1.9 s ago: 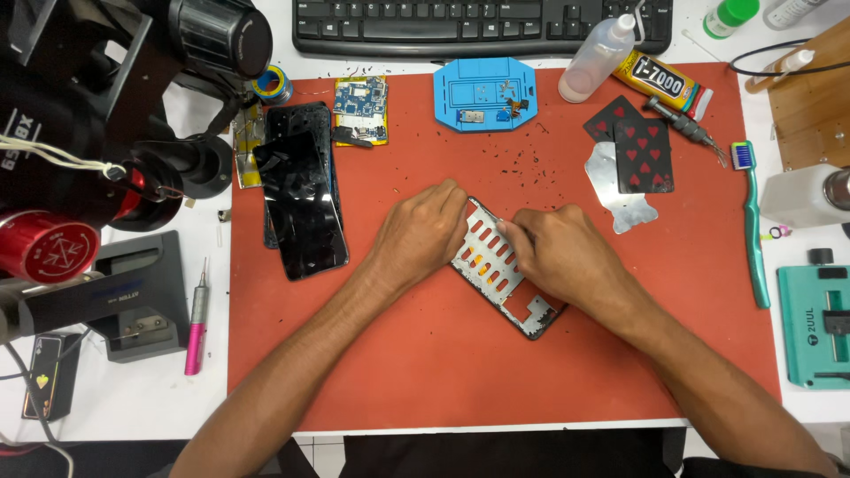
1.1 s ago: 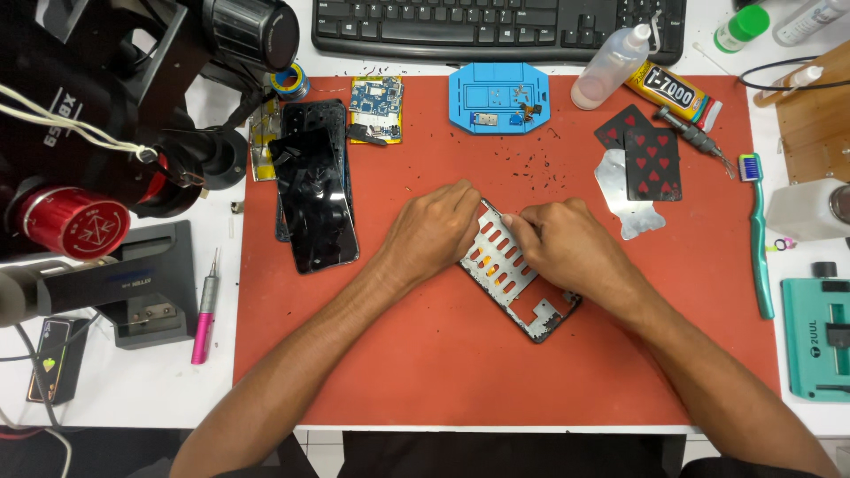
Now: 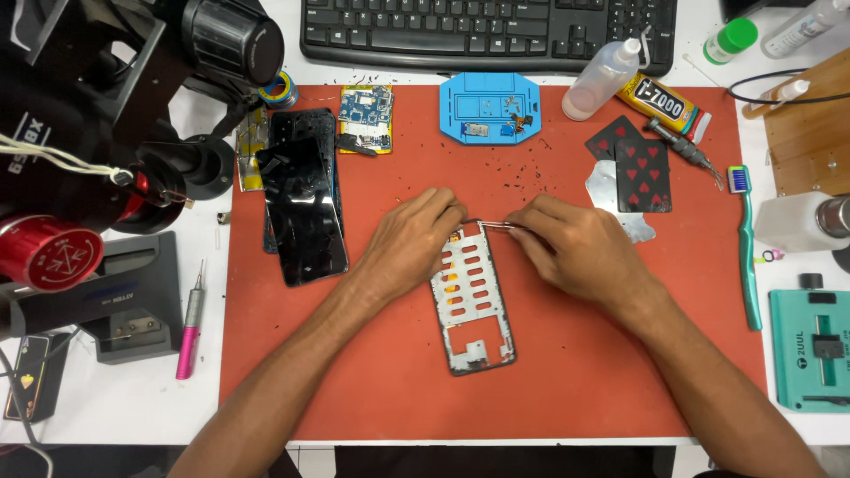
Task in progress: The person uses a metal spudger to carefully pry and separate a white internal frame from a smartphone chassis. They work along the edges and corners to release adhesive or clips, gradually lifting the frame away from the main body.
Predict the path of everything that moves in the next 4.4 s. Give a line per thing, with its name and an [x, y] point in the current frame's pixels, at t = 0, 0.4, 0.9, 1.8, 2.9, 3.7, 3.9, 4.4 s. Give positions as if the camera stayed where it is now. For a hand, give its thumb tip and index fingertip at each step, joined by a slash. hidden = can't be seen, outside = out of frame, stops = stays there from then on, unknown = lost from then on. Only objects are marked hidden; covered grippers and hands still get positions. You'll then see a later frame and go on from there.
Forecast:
metal tweezers: [510, 226] [506, 222] [506, 221] [504, 224] [497, 224] [497, 223] [501, 222] [492, 222]
left hand: [443, 227]/[457, 225] [442, 233]/[441, 228] [446, 224]/[454, 228] [445, 248]/[451, 232] stops
right hand: [515, 233]/[511, 222] [513, 222]/[512, 221] [515, 216]/[512, 219] [518, 219]/[513, 227] [503, 219]/[505, 225] [505, 220]/[513, 225] [505, 218]/[515, 224] [495, 220]/[503, 225]

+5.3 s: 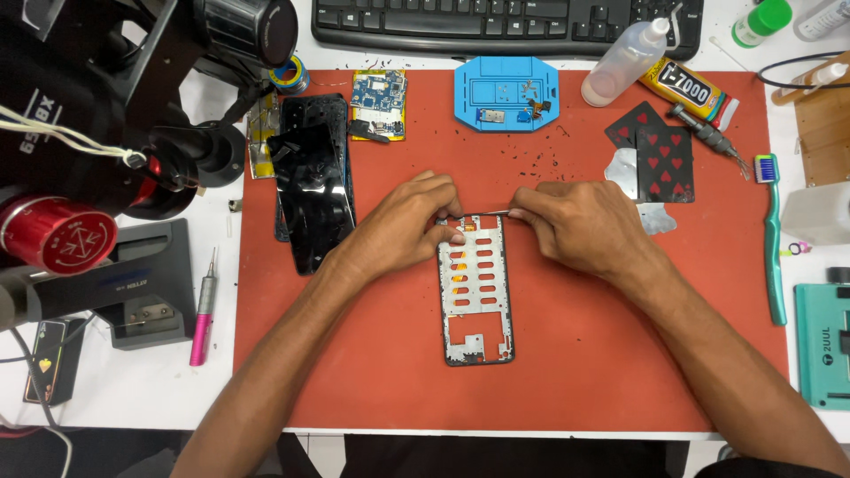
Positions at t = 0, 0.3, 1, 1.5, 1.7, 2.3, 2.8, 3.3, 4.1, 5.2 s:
metal tweezers: [509, 212] [505, 211] [512, 210] [517, 207] [516, 210] [516, 211] [523, 207] [530, 209] stops
right hand: [515, 203]/[523, 212] [511, 206]/[502, 201] [514, 208]/[515, 209] [513, 208]/[513, 205] [515, 209]/[515, 208] [513, 208]/[516, 211] [518, 205]/[523, 212] [522, 207]/[531, 213] [533, 196]/[549, 202] [521, 200]/[536, 193]

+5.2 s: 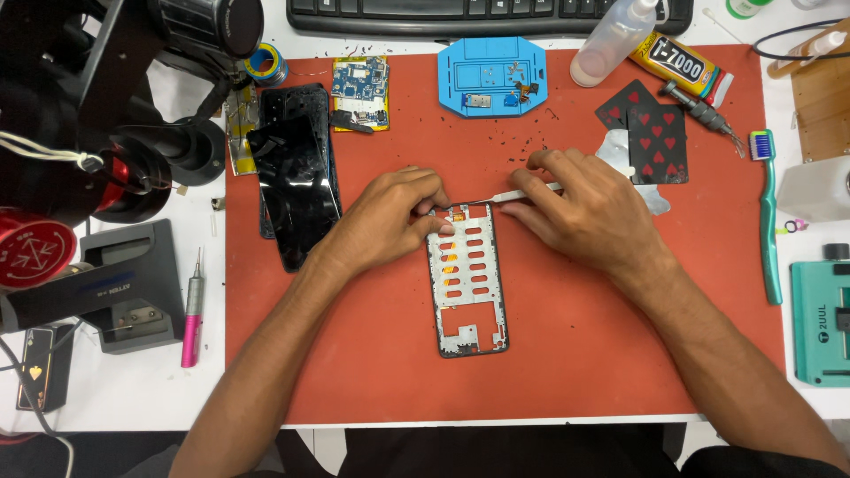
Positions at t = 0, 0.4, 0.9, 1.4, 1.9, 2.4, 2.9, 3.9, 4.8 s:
metal tweezers: [521, 194] [521, 190] [499, 210] [517, 211] [512, 210] [552, 175] [554, 162] [524, 210] [511, 209]
left hand: [445, 230]/[445, 212] [444, 229]/[444, 211] [466, 230]/[468, 215] [480, 235]/[480, 229] [476, 220]/[479, 219] [508, 168]/[494, 181] [484, 171]/[484, 166] [448, 237]/[449, 213] [447, 239]/[449, 219]
right hand: [508, 188]/[523, 180] [523, 185]/[525, 185] [500, 209]/[497, 199] [496, 223]/[522, 226] [504, 209]/[521, 213] [537, 177]/[549, 169] [546, 171]/[548, 152] [514, 215]/[508, 202] [516, 212]/[516, 211]

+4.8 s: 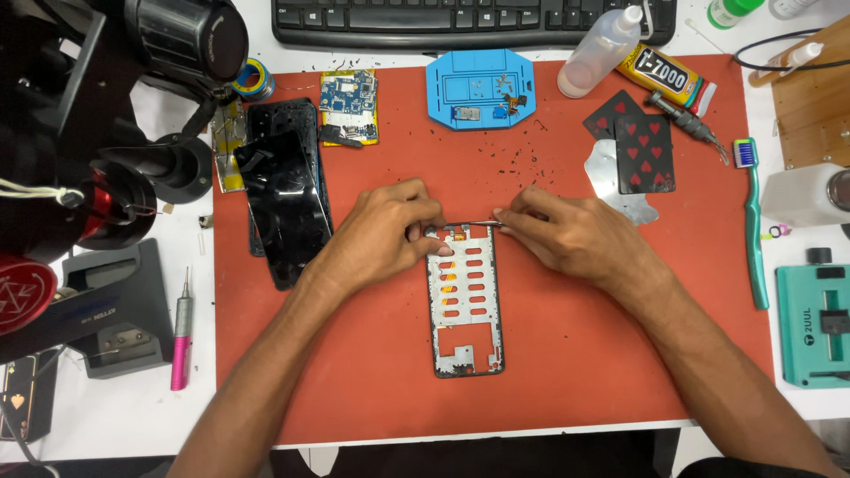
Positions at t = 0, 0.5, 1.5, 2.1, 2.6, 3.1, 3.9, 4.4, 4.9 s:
metal tweezers: [502, 222] [497, 220] [496, 219] [520, 211] [514, 216] stops
right hand: [507, 224]/[507, 223] [502, 219]/[502, 220] [495, 219]/[498, 220] [511, 212]/[501, 219] [504, 214]/[515, 215] [518, 209]/[508, 199] [506, 218]/[499, 209] [512, 214]/[497, 216] [515, 209]/[526, 221]

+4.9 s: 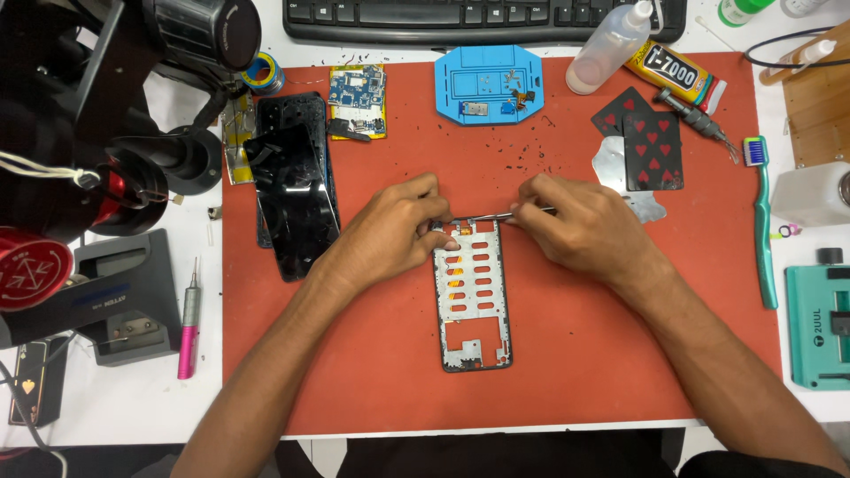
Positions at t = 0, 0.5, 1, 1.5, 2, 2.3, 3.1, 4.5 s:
right hand: [521, 205]/[532, 216] [514, 205]/[528, 213] [515, 205]/[526, 209] [512, 203]/[527, 204] [511, 202]/[530, 195] [523, 197]/[544, 207] [512, 200]/[528, 199] [524, 196]/[532, 205]

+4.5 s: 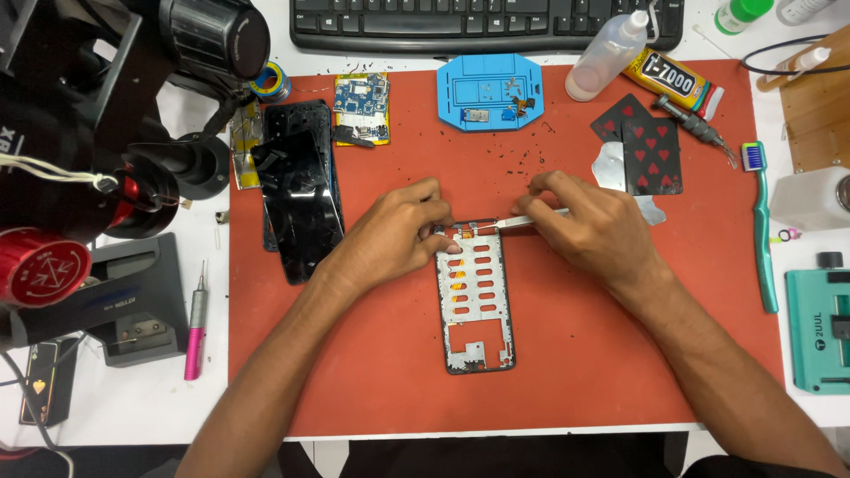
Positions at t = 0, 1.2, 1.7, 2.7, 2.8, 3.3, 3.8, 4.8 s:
metal tweezers: [529, 219] [526, 226] [524, 229] [530, 213] [541, 205] [587, 171] [522, 209] [495, 222]
left hand: [449, 246]/[449, 230] [473, 239]/[476, 235] [474, 249]/[477, 244] [489, 236]/[470, 251] [494, 234]/[475, 245] [512, 191]/[522, 168] [459, 211]/[463, 205] [456, 243]/[455, 228]
right hand: [526, 200]/[534, 209] [498, 232]/[505, 224] [494, 239]/[518, 239] [511, 217]/[540, 213] [519, 207]/[550, 202] [554, 176]/[582, 168] [512, 208]/[507, 205] [503, 218]/[503, 228]

